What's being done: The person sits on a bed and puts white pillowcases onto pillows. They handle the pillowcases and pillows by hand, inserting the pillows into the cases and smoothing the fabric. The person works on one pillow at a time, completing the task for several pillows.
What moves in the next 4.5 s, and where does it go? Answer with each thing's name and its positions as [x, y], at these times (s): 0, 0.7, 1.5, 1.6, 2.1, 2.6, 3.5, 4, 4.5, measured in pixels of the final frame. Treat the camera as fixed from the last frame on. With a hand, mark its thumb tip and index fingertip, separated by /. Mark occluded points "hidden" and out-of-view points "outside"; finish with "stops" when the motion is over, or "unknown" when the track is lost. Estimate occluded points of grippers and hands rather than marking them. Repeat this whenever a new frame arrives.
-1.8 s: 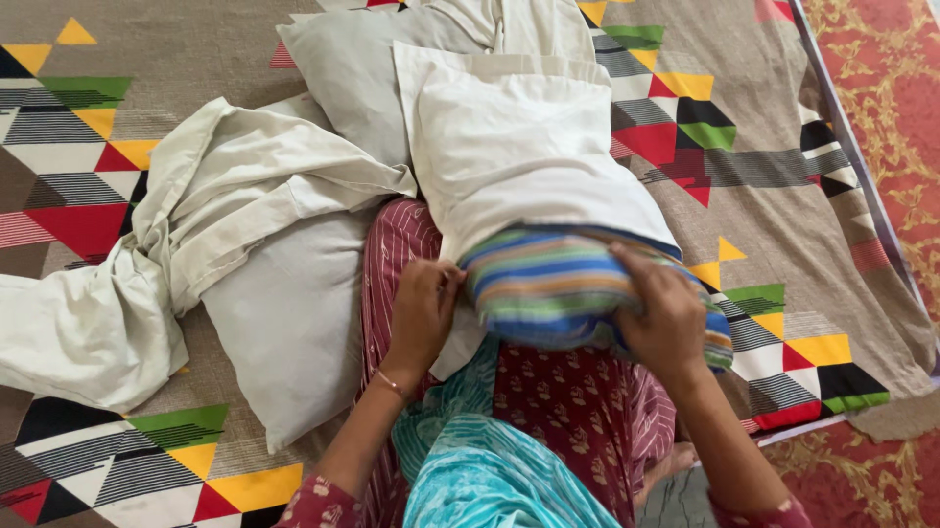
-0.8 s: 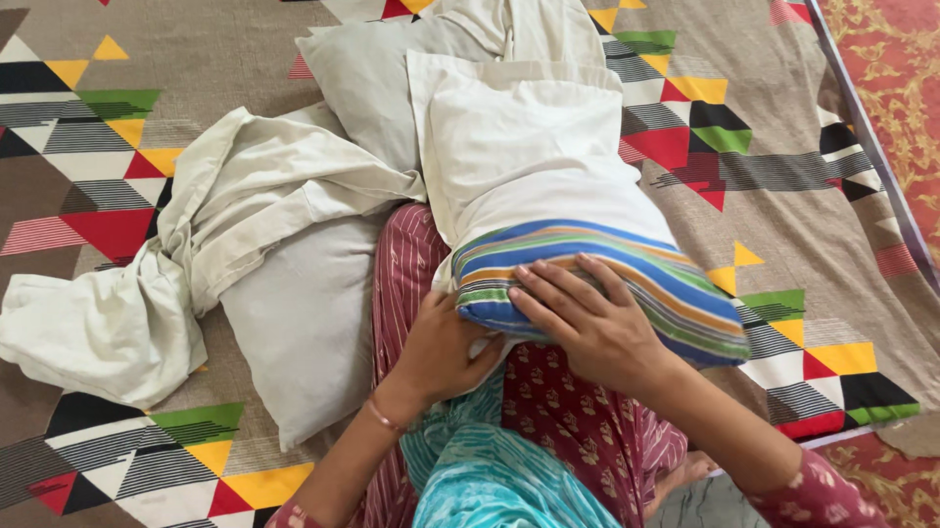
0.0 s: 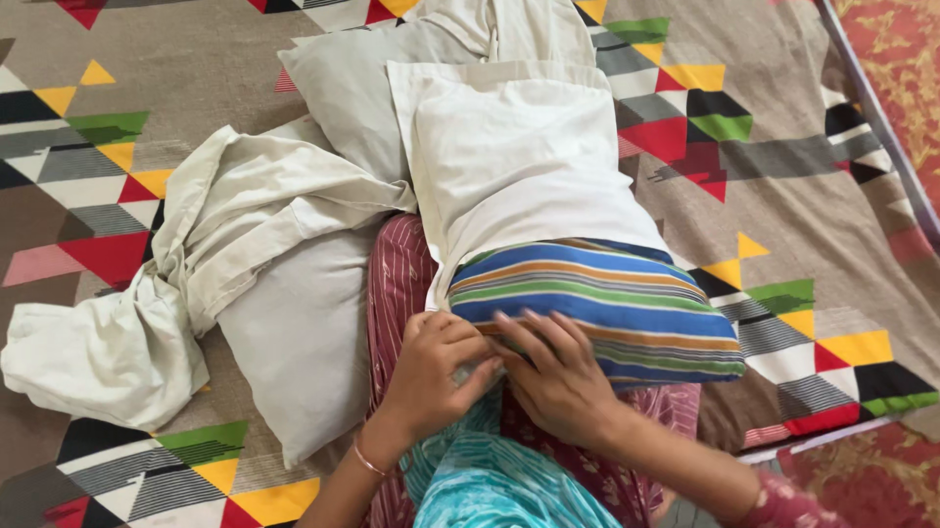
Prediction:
blue striped pillow: [590, 308] [566, 300] [564, 249] [566, 248] [613, 239] [553, 278] [568, 306] [615, 298] [615, 298]
white bordered pillowcase: [521, 164] [514, 161] [510, 136] [509, 135] [505, 147] [537, 208] [540, 233] [541, 244] [542, 249]
left hand: [499, 367]/[485, 355] [569, 323]/[619, 295] [489, 231]/[529, 177] [494, 239]/[532, 187] [553, 256]/[627, 192] [576, 351]/[594, 347] [562, 388]/[547, 384] [590, 314]/[562, 318] [607, 302]/[596, 295]
right hand: [513, 375]/[495, 344] [511, 385]/[500, 352] [538, 327]/[544, 306] [548, 341]/[543, 320] [610, 358]/[605, 324] [630, 349]/[627, 328] [638, 348]/[640, 336] [649, 377]/[649, 381] [687, 328]/[685, 311]

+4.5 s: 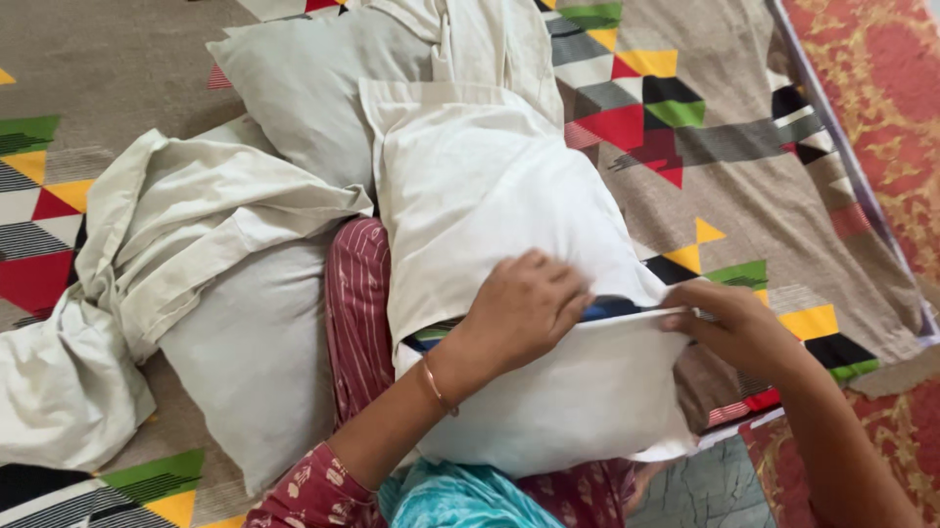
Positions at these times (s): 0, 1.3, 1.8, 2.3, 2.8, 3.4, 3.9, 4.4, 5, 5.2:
white bordered pillowcase: [521, 249] [525, 278] [538, 283] [559, 210] [549, 227] [543, 260] [532, 260] [540, 266] [837, 214] [750, 201]
left hand: [587, 303]/[576, 296] [462, 358]/[460, 355] [506, 312]/[453, 265] [425, 244]/[433, 237] [419, 352]/[414, 324] [415, 327]/[410, 302] [498, 301]/[478, 251] [455, 275]/[442, 255] [717, 318]/[689, 255] [684, 323]/[670, 271]
right hand: [665, 326]/[663, 308] [628, 380]/[638, 368] [613, 309]/[630, 270] [507, 304]/[491, 235] [639, 344]/[668, 312] [650, 370]/[647, 337] [555, 256]/[571, 207] [617, 207]/[631, 198] outside unknown

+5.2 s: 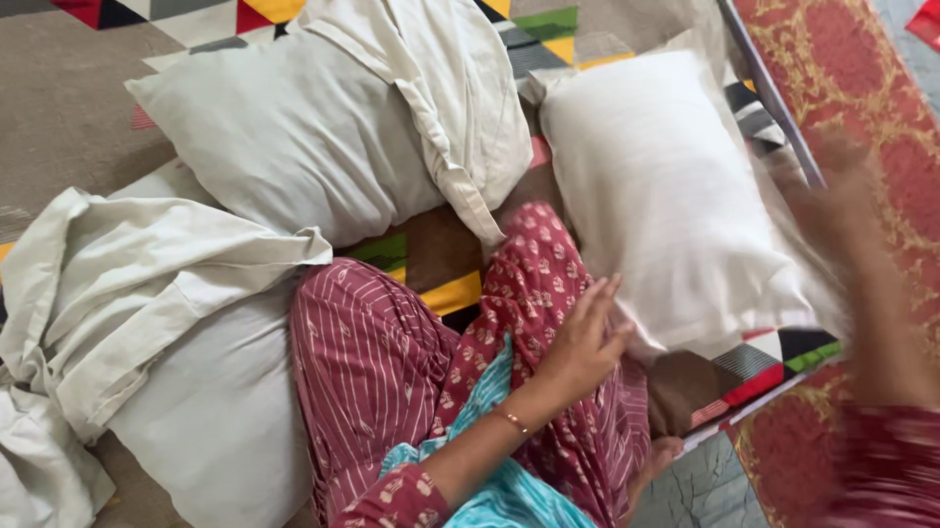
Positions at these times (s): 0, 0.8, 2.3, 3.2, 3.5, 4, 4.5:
white bordered pillowcase: [679, 198] [688, 218] [250, 354] [390, 314] [397, 317] [428, 324] [394, 329]
crumpled off-white pillowcase: [110, 301] [110, 301] [110, 301] [119, 282] [99, 235] [252, 138] [298, 151]
left hand: [630, 324]/[613, 273] [490, 327]/[496, 303] [252, 326]/[191, 274] [89, 317]/[42, 339] outside/[1, 268] [310, 145]/[275, 88] [262, 320]/[215, 322]

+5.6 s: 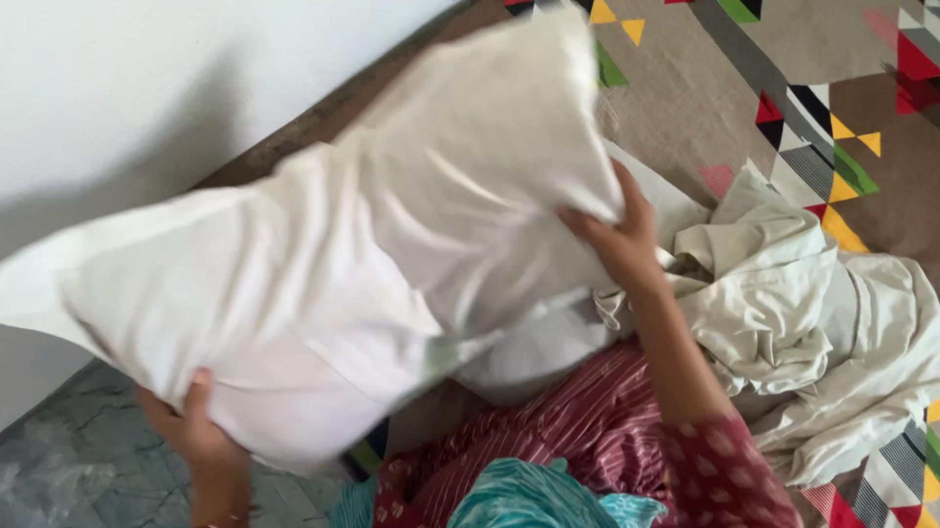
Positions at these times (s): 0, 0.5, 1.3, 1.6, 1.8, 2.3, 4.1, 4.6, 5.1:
white bordered pillowcase: [345, 249] [301, 181] [890, 413] stops
light grey pillow: [543, 330] [543, 330] [638, 259] [922, 292] [845, 352] [771, 440] outside stops
crumpled off-white pillowcase: [749, 293] [749, 293] [774, 254] [832, 302] [807, 287] [747, 251] outside [850, 404] [769, 368]
left hand: [210, 368]/[151, 346] [300, 293]/[254, 263] [604, 253]/[577, 225] [847, 310]/[853, 255] [835, 523]/[882, 507] [660, 351]/[635, 304] outside [695, 236]/[718, 183] [678, 331]/[688, 330]
right hand: [563, 213]/[592, 158] [537, 257]/[546, 219] [724, 311]/[739, 302] [866, 343]/[873, 331] [908, 436]/[867, 391] [848, 488]/[821, 454] outside outside [823, 518]/[826, 500]

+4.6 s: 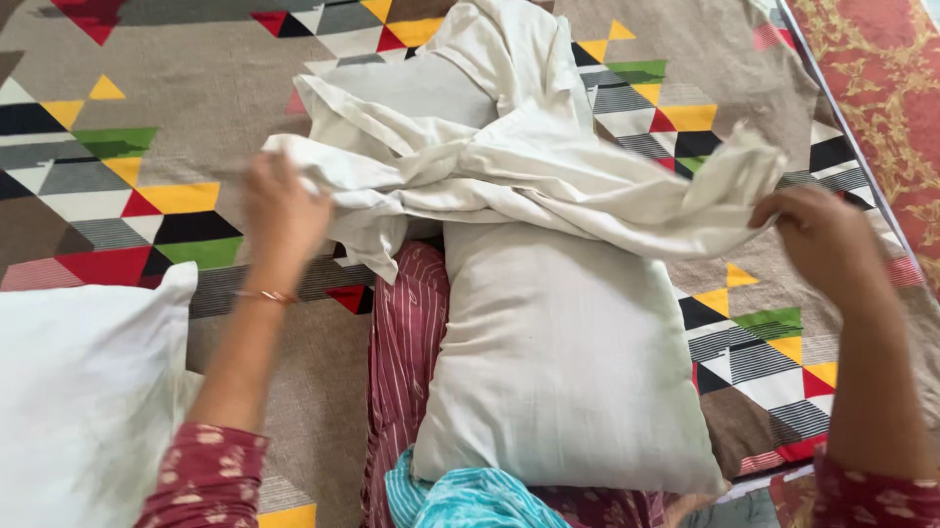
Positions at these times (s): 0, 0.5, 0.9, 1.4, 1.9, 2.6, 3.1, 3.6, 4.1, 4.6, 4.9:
crumpled off-white pillowcase: [514, 176] [480, 199] [539, 202] [490, 232] [613, 134] [545, 264] [554, 264] [554, 266] [568, 269] [525, 250] [530, 263]
left hand: [324, 189]/[282, 144] [414, 245]/[420, 235] [383, 200]/[384, 180] [358, 221]/[361, 185] [368, 251]/[372, 225] [425, 212]/[404, 199] [489, 308]/[446, 274] [484, 336]/[471, 304] [504, 404]/[513, 386] [350, 328]/[354, 298] [539, 373]/[574, 319]
right hand: [786, 226]/[765, 220] [605, 245]/[598, 230] [744, 173]/[751, 127] [679, 132]/[669, 111] unknown

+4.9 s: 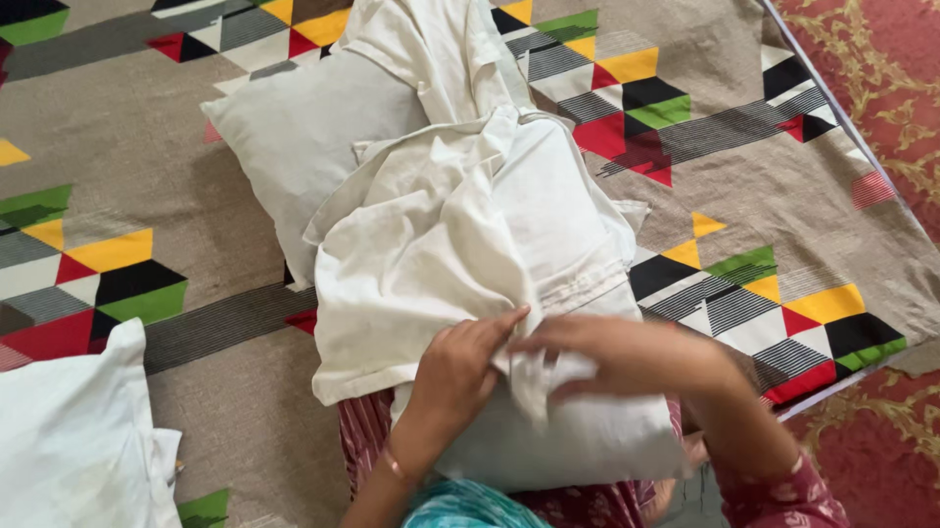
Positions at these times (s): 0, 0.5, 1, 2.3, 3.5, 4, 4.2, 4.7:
light grey pillow: [551, 374] [551, 374] [551, 374] [551, 374] [484, 298] [461, 318] [457, 322] [470, 289]
crumpled off-white pillowcase: [463, 257] [467, 243] [470, 218] outside [420, 73] [395, 66] [397, 59] [389, 62]
left hand: [492, 366]/[517, 305] [367, 292]/[395, 300] [413, 322]/[412, 297] outside [391, 127]/[391, 121] [398, 77]/[405, 82] [436, 139]/[447, 141] [279, 206]/[286, 176]
right hand: [563, 368]/[532, 324] [616, 277]/[618, 248] [615, 301]/[615, 300] outside [616, 232]/[617, 151] [575, 241]/[535, 165] [532, 210]/[496, 151] [565, 178]/[561, 99]

